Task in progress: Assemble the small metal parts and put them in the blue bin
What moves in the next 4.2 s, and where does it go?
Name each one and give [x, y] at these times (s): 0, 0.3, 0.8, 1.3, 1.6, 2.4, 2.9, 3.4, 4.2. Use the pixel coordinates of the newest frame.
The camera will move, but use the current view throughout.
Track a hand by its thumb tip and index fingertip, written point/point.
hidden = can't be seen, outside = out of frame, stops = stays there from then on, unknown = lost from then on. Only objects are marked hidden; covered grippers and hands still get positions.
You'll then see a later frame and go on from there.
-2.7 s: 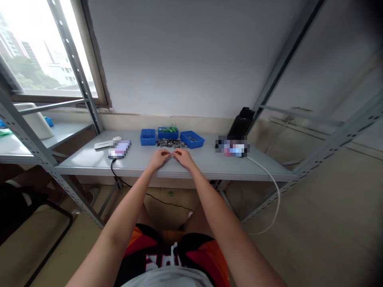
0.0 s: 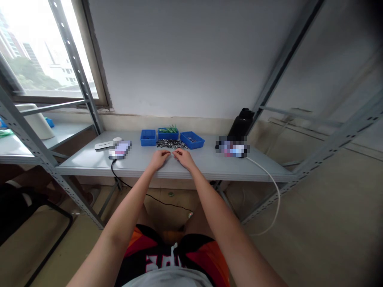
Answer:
left hand: [170, 154]/[172, 154] [169, 153]/[171, 155] [169, 153]/[171, 154] [169, 154]/[170, 153] [169, 154]/[171, 153] [161, 147]/[160, 148] [158, 145]/[158, 147] [165, 146]/[166, 149] [168, 146]/[169, 149]

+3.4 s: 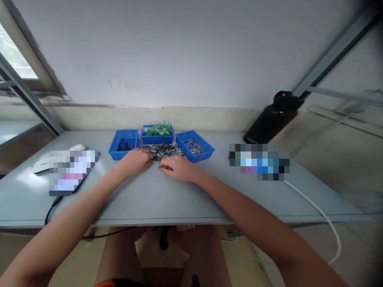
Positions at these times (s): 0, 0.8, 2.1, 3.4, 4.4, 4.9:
left hand: [149, 161]/[152, 164] [154, 162]/[156, 165] [161, 159]/[162, 159] [165, 168]/[163, 167] [162, 163]/[163, 162] [163, 162]/[166, 160]
right hand: [160, 169]/[158, 171] [166, 167]/[163, 170] [167, 162]/[165, 164] [163, 167]/[165, 169] [168, 158]/[168, 161] [166, 163]/[168, 167]

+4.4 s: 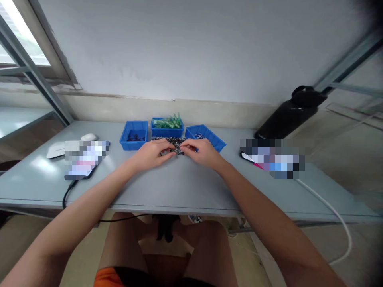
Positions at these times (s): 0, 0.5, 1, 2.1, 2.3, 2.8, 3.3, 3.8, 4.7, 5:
small silver metal pin: hidden hidden hidden hidden hidden hidden hidden [178, 155] [178, 146] [177, 147]
left hand: [175, 153]/[175, 152] [177, 152]/[179, 150] [175, 151]/[175, 150] [175, 155]/[177, 155] [174, 154]/[177, 154] [172, 151]/[175, 151] [172, 148]/[172, 147] [143, 121]/[139, 124] [173, 150]/[172, 152] [175, 151]/[173, 151]
right hand: [181, 149]/[180, 152] [178, 153]/[180, 158] [178, 151]/[177, 155] [177, 156]/[178, 160] [176, 155]/[176, 158] [179, 150]/[175, 150] [180, 149]/[176, 149] [178, 158]/[174, 156] [180, 143]/[180, 144] [180, 143]/[179, 144]

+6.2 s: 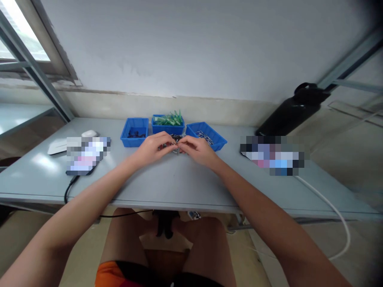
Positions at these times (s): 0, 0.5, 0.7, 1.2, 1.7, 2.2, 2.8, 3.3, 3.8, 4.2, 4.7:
left hand: [177, 147]/[176, 148] [176, 153]/[172, 155] [176, 149]/[175, 149] [177, 148]/[175, 148] [168, 142]/[167, 144] [172, 144]/[172, 146] [177, 147]/[177, 146] [175, 149]/[175, 147] [175, 144]/[174, 144] [172, 140]/[172, 141] [177, 144]/[175, 145]
right hand: [179, 145]/[178, 148] [176, 150]/[177, 153] [179, 147]/[178, 150] [179, 150]/[177, 153] [185, 144]/[184, 147] [183, 147]/[181, 150] [178, 151]/[178, 154] [180, 147]/[180, 149] [184, 144]/[182, 149] [182, 146]/[181, 151] [178, 152]/[178, 157]

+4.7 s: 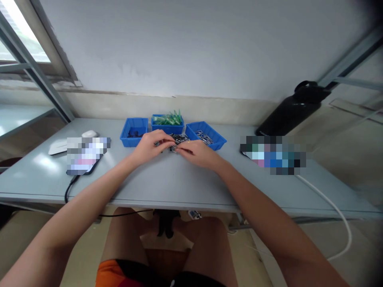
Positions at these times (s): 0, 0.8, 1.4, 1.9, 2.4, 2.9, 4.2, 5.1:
small silver metal pin: [176, 145] [178, 145] [176, 145] [177, 142] [175, 144] [176, 143] [186, 140] hidden
left hand: [175, 143]/[174, 144] [172, 148]/[173, 149] [173, 144]/[173, 145] [172, 144]/[172, 146] [169, 144]/[170, 146] [170, 142]/[170, 143] [159, 151]/[163, 150] [163, 152]/[164, 153]
right hand: [177, 151]/[177, 156] [184, 144]/[179, 147] [179, 150]/[177, 155] [184, 140]/[180, 144] [180, 145]/[178, 146] [183, 142]/[181, 150] [187, 140]/[185, 142] [186, 141]/[183, 144]

